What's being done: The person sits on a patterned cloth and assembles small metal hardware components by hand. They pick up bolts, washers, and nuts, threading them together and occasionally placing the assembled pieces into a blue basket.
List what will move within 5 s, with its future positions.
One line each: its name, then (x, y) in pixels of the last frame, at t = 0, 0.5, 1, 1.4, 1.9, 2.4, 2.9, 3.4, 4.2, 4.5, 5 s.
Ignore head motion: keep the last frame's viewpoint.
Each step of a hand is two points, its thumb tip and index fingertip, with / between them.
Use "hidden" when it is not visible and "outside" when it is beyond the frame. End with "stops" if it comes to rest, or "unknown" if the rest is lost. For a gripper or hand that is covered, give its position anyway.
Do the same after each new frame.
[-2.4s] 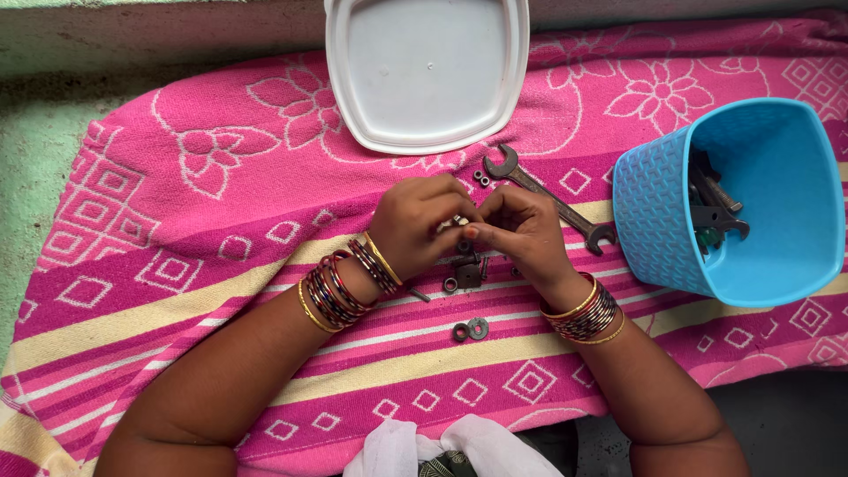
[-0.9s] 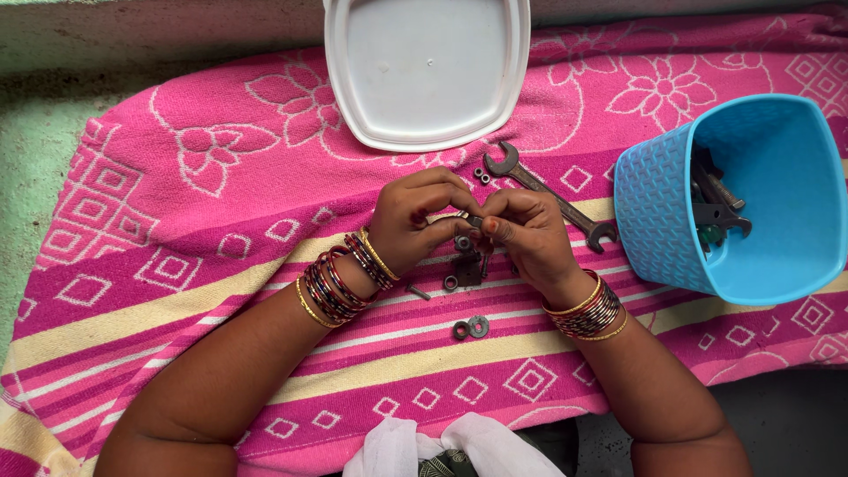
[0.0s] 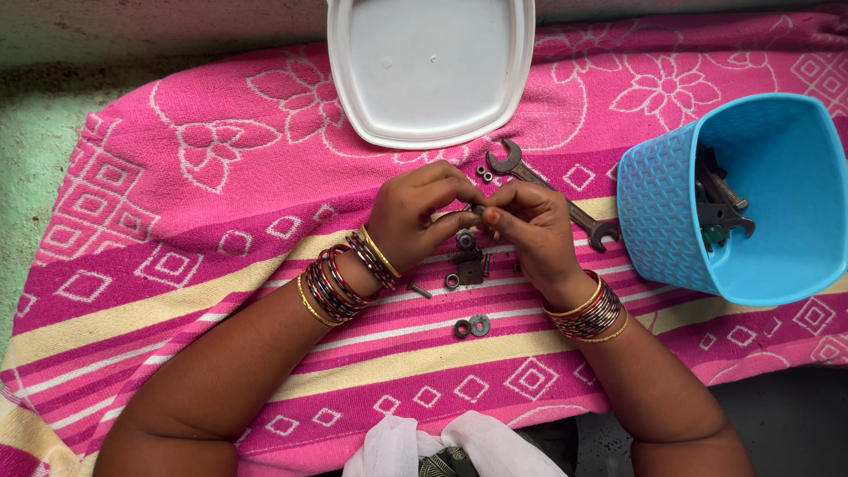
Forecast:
left hand: (476, 221)/(476, 202) (474, 221)/(473, 205) (472, 222)/(475, 207) (474, 222)/(477, 203) (474, 226)/(480, 207) (475, 218)/(481, 193) (473, 212)/(477, 190) (473, 216)/(474, 197) (480, 220)/(489, 191) stops

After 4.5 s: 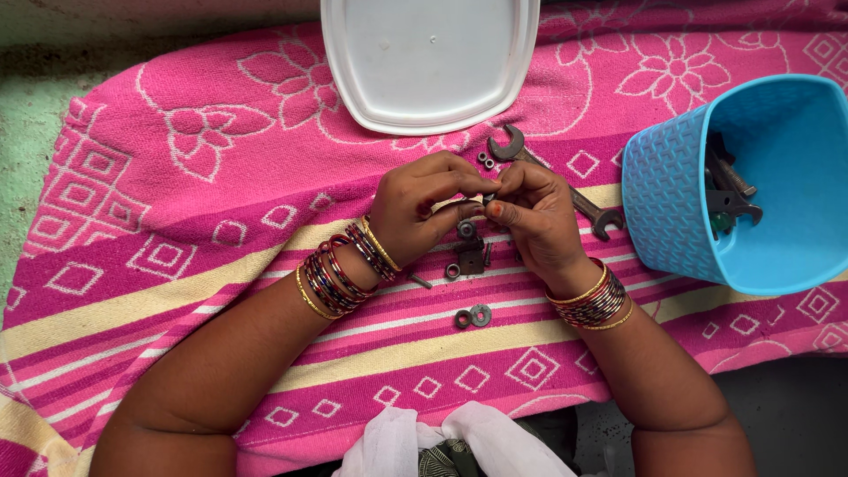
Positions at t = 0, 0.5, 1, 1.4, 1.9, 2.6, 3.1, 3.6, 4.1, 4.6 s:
thin metal bolt: (470, 199) (472, 198) (472, 198) (472, 194) (472, 196) (473, 196) (468, 213) (474, 226) (482, 212) (471, 209)
dark hex nut: (488, 199) (485, 197) (486, 197) (486, 193) (485, 196) (486, 194) (481, 202) (647, 181) (845, 155) hidden
left hand: (481, 213)/(497, 183) (465, 203)/(497, 177) (472, 204)/(494, 181) (462, 200)/(496, 174) (466, 202)/(500, 174) (473, 207)/(495, 174) (480, 218)/(493, 193) (477, 217)/(497, 205) (472, 202)/(491, 192) (464, 197)/(484, 188)
right hand: (493, 205)/(504, 197) (503, 190)/(497, 198) (493, 198)/(494, 194) (502, 187)/(493, 194) (492, 197)/(489, 190) (499, 192)/(491, 179) (481, 207)/(500, 170) (620, 159)/(617, 156) outside (674, 180)/(677, 170)

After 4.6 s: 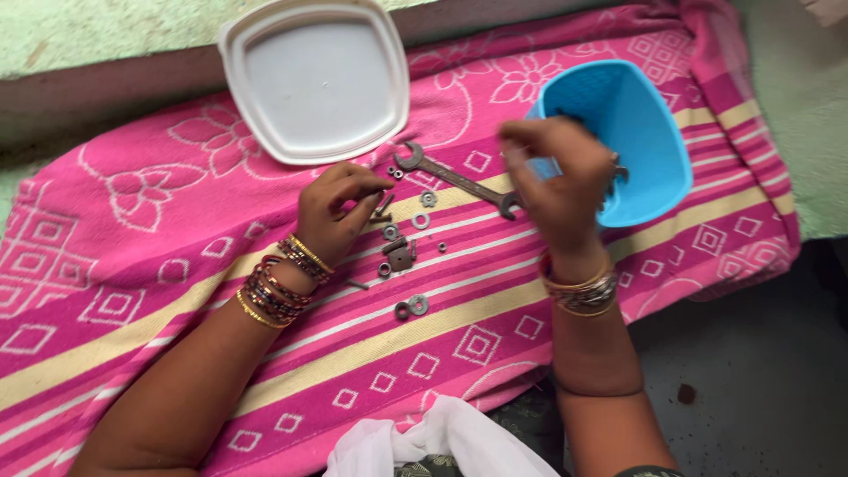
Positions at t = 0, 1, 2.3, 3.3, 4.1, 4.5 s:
flat silver washer: (420, 221) hidden (398, 202) (404, 203) (399, 199) (394, 203)
right hand: (509, 139)/(507, 131) (416, 219)/(414, 207) (402, 206)/(408, 193) (408, 193)/(407, 191) (407, 199)/(402, 196) (403, 207)/(405, 192)

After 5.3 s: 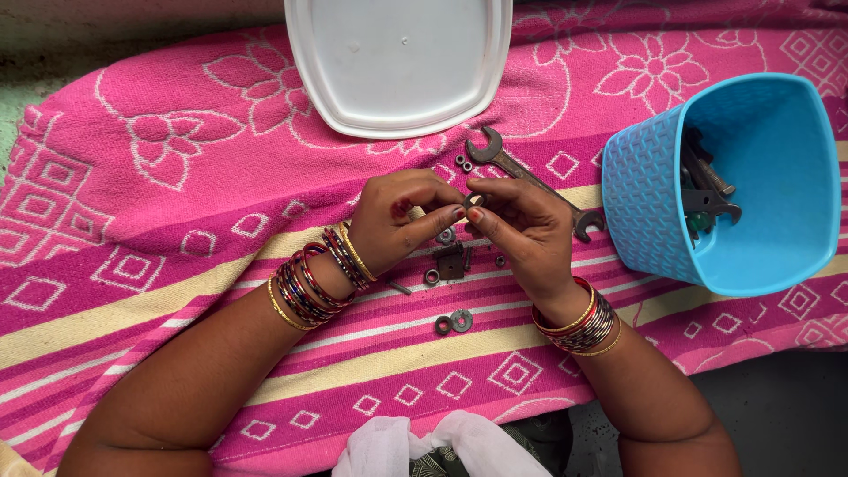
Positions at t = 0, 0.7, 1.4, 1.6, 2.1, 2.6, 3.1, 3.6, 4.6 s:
flat silver washer: (473, 201) (466, 207) (469, 208) (467, 207) (459, 213) (465, 206) (464, 214) (464, 213) (456, 218)
left hand: (457, 215)/(459, 205) (458, 230)/(460, 218) (459, 220)/(463, 207) (458, 223)/(455, 212) (458, 227)/(442, 223) (457, 216)/(448, 215) (458, 216)/(448, 211) (451, 215)/(456, 211) (462, 234)/(429, 229)
right hand: (474, 214)/(473, 182) (473, 215)/(471, 207) (482, 204)/(474, 199) (478, 205)/(473, 201) (463, 217)/(463, 211) (478, 205)/(472, 201) (472, 212)/(464, 200) (472, 223)/(472, 202) (467, 223)/(468, 218)

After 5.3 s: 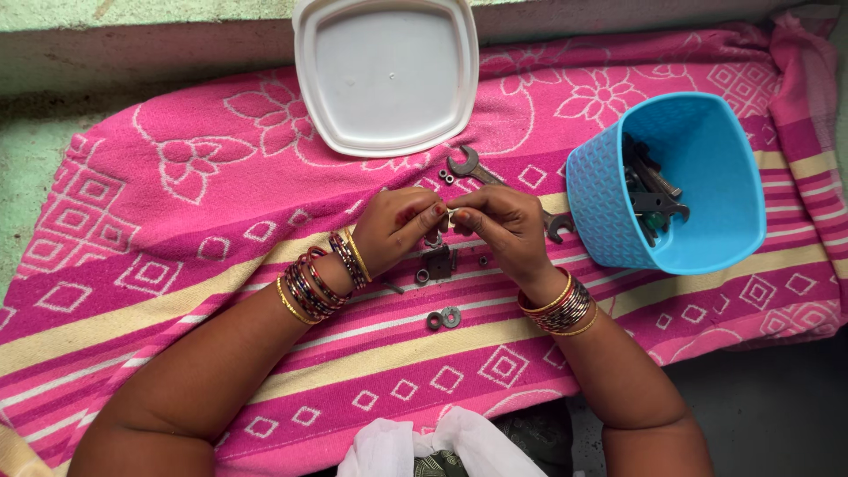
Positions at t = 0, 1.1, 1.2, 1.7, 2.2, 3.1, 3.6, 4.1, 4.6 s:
left hand: (440, 209)/(437, 225) (443, 214)/(434, 213) (441, 211)/(433, 208) (441, 198)/(439, 204) (444, 208)/(436, 205) (449, 225)/(433, 217) (447, 226)/(433, 218) (449, 217)/(436, 216) (454, 222)/(444, 223)
right hand: (460, 211)/(453, 208) (453, 219)/(450, 199) (453, 219)/(446, 196) (459, 210)/(457, 199) (460, 206)/(452, 187) (461, 206)/(457, 209) (459, 208)/(455, 211) (457, 209)/(447, 202) (512, 181)/(518, 170)

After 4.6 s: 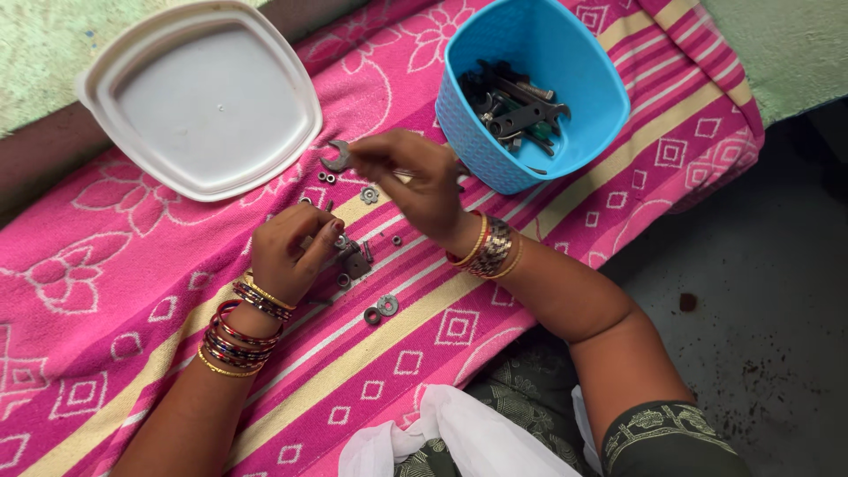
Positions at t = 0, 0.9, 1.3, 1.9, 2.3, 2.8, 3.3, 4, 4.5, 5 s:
small metal nut: (396, 240) (396, 240) (396, 240) (377, 230) (363, 224) (346, 215) (340, 218) (340, 225) (337, 225) (342, 231)
left hand: (337, 224)/(332, 228) (332, 228)/(325, 231) (329, 225)/(325, 224) (323, 222)/(319, 221) (323, 223)/(318, 222) (333, 231)/(326, 221) (332, 228)/(321, 216) (330, 233)/(321, 224) (331, 233)/(320, 222) (332, 241)/(322, 230)
right hand: (358, 165)/(355, 154) (523, 110)/(536, 107) (446, 95)/(452, 89) (383, 255)/(381, 238) (377, 265)/(370, 254) (346, 215)/(338, 208) (346, 220)/(340, 211) (343, 220)/(345, 225) stops

